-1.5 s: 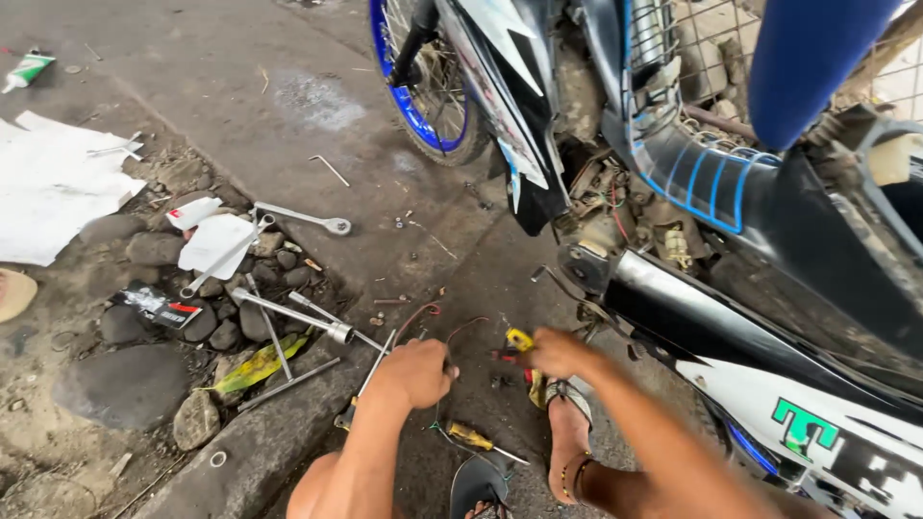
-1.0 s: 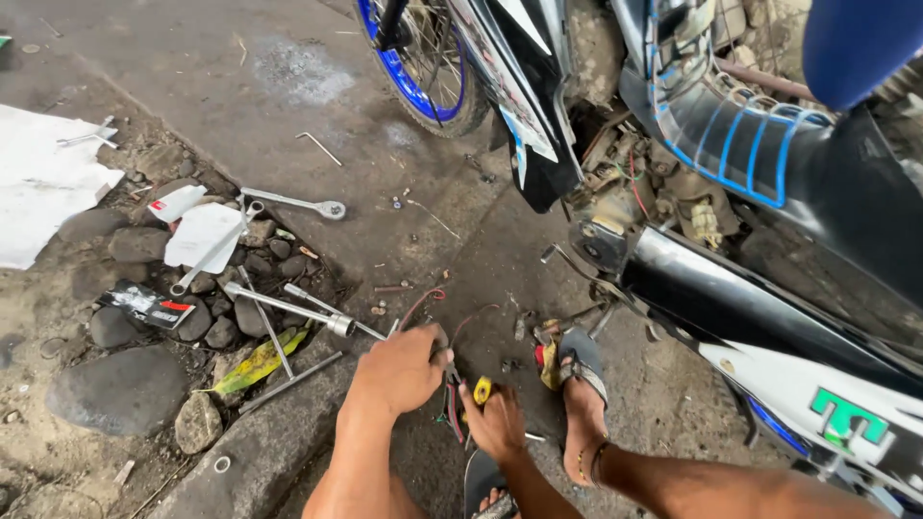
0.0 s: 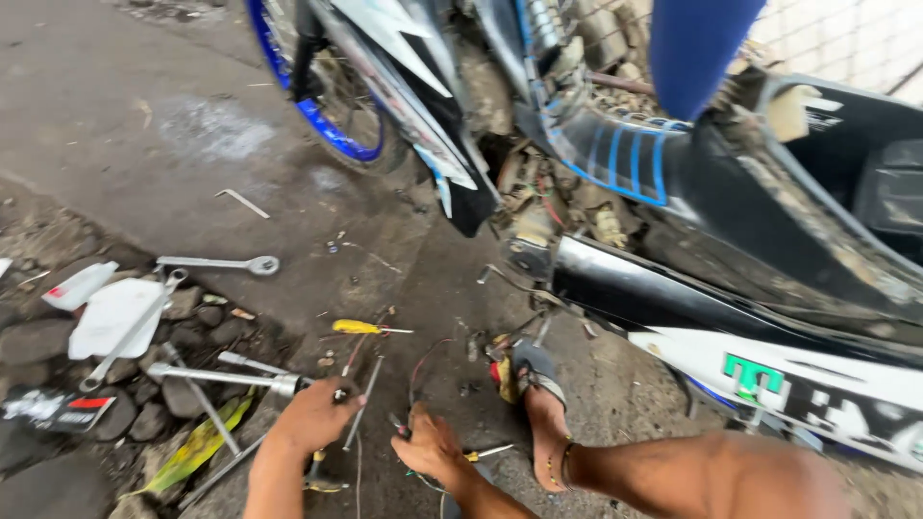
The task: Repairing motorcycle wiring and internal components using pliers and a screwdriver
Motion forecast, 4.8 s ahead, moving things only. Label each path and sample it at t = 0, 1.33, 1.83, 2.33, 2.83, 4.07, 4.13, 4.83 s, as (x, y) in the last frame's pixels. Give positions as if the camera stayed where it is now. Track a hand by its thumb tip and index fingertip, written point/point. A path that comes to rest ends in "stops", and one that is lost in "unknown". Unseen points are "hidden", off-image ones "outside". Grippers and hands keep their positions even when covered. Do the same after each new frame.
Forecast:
red and black cutting pliers: (402, 428) hidden (839, 367) (733, 406) (659, 412) (645, 403) (647, 403) (685, 393)
long thin red wire: (552, 213) (729, 290) (704, 286) (626, 289) (608, 290) (630, 278) (625, 279) (642, 285)
left hand: (363, 401)/(356, 396) (913, 346)/(868, 352) (904, 377)/(906, 364) (712, 386)/(702, 388) (654, 397)/(642, 382) (665, 387)/(644, 417) (657, 391)/(642, 421) (659, 383)/(654, 413)
right hand: (399, 441)/(414, 427) (792, 446)/(767, 453) (808, 406)/(800, 356) (722, 427)/(700, 362) (636, 421)/(634, 393) (636, 427)/(627, 359) (639, 428)/(637, 358) (657, 428)/(642, 402)

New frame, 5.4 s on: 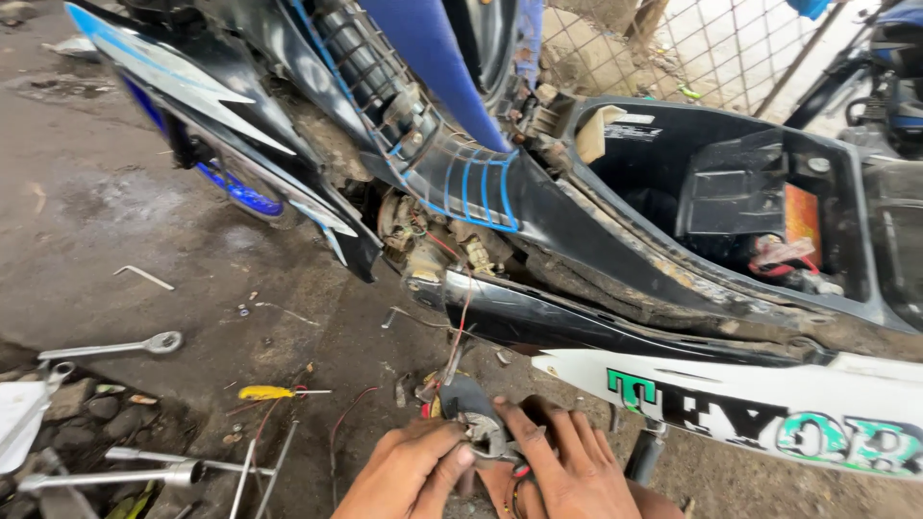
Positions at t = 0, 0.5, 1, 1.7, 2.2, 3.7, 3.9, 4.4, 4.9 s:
red and black cutting pliers: (505, 450) (515, 422) (525, 394) (839, 421) outside (862, 230) (859, 227) (839, 228) (876, 252)
long thin red wire: (461, 324) (459, 322) (457, 320) (477, 322) (497, 325) stops
plastic-wrapped red battery lead: (782, 255) (782, 255) (782, 255) (782, 255) (782, 244) (787, 221) (792, 218) (785, 214) (824, 213)
right hand: (535, 480)/(500, 397) (510, 436)/(501, 423) (495, 428)/(494, 390) (803, 435)/(802, 368) outside (914, 283)/(913, 223) (912, 270)/(913, 209) (887, 275)/(882, 226) (859, 283)/(869, 270)

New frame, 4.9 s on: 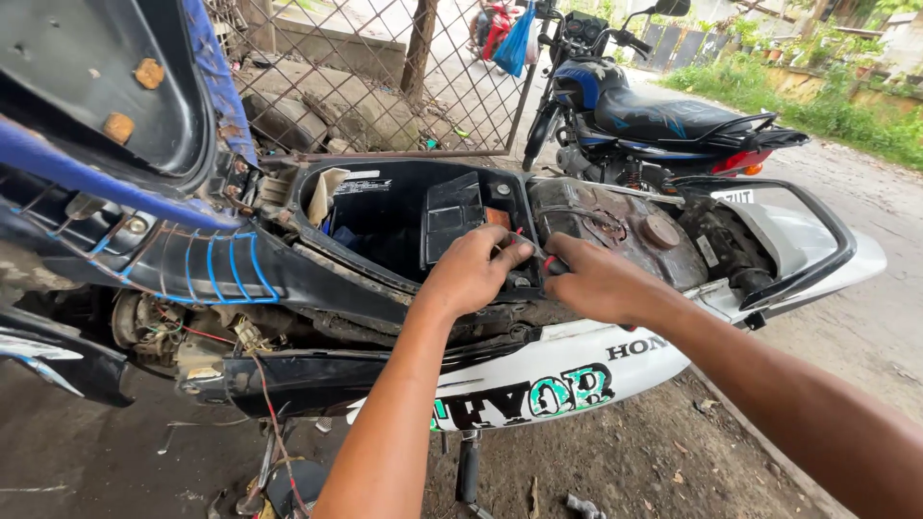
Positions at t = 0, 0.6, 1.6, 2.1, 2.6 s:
red and black cutting pliers: (548, 261) (578, 284) (588, 432) (530, 469) (479, 501)
long thin red wire: (274, 418) (274, 418) (274, 418) (274, 418) (285, 437)
plastic-wrapped red battery lead: (516, 238) (524, 249) (491, 252) (488, 270) (488, 270)
left hand: (527, 238)/(517, 245) (535, 234)/(519, 258) (532, 283)/(506, 221) (413, 490)/(415, 475) outside
right hand: (543, 287)/(552, 274) (550, 272)/(548, 282) (565, 438)/(578, 405) unknown

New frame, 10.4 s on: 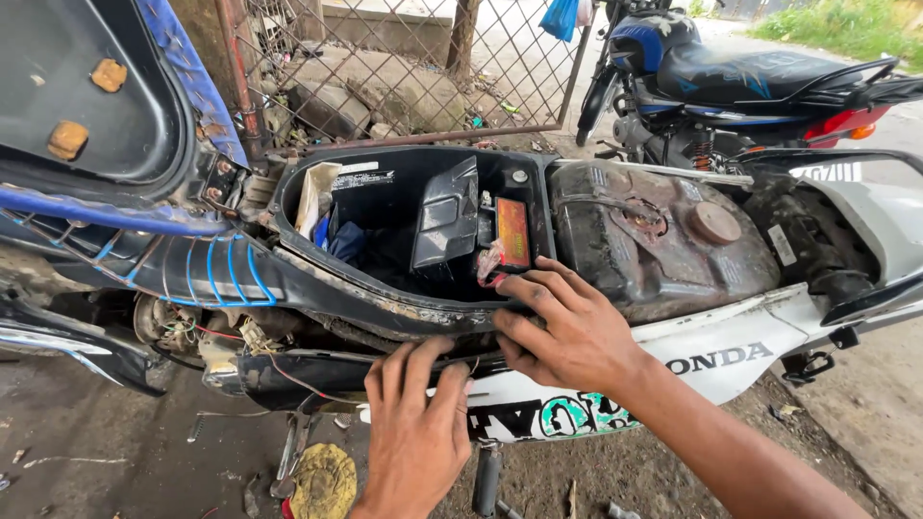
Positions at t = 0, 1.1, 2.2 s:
long thin red wire: (306, 386) (298, 393) (326, 404)
left hand: (464, 390)/(463, 373) (448, 393)/(444, 380) (452, 429)/(445, 404)
right hand: (501, 332)/(501, 318) (501, 357)/(511, 339) (553, 348)/(548, 334)

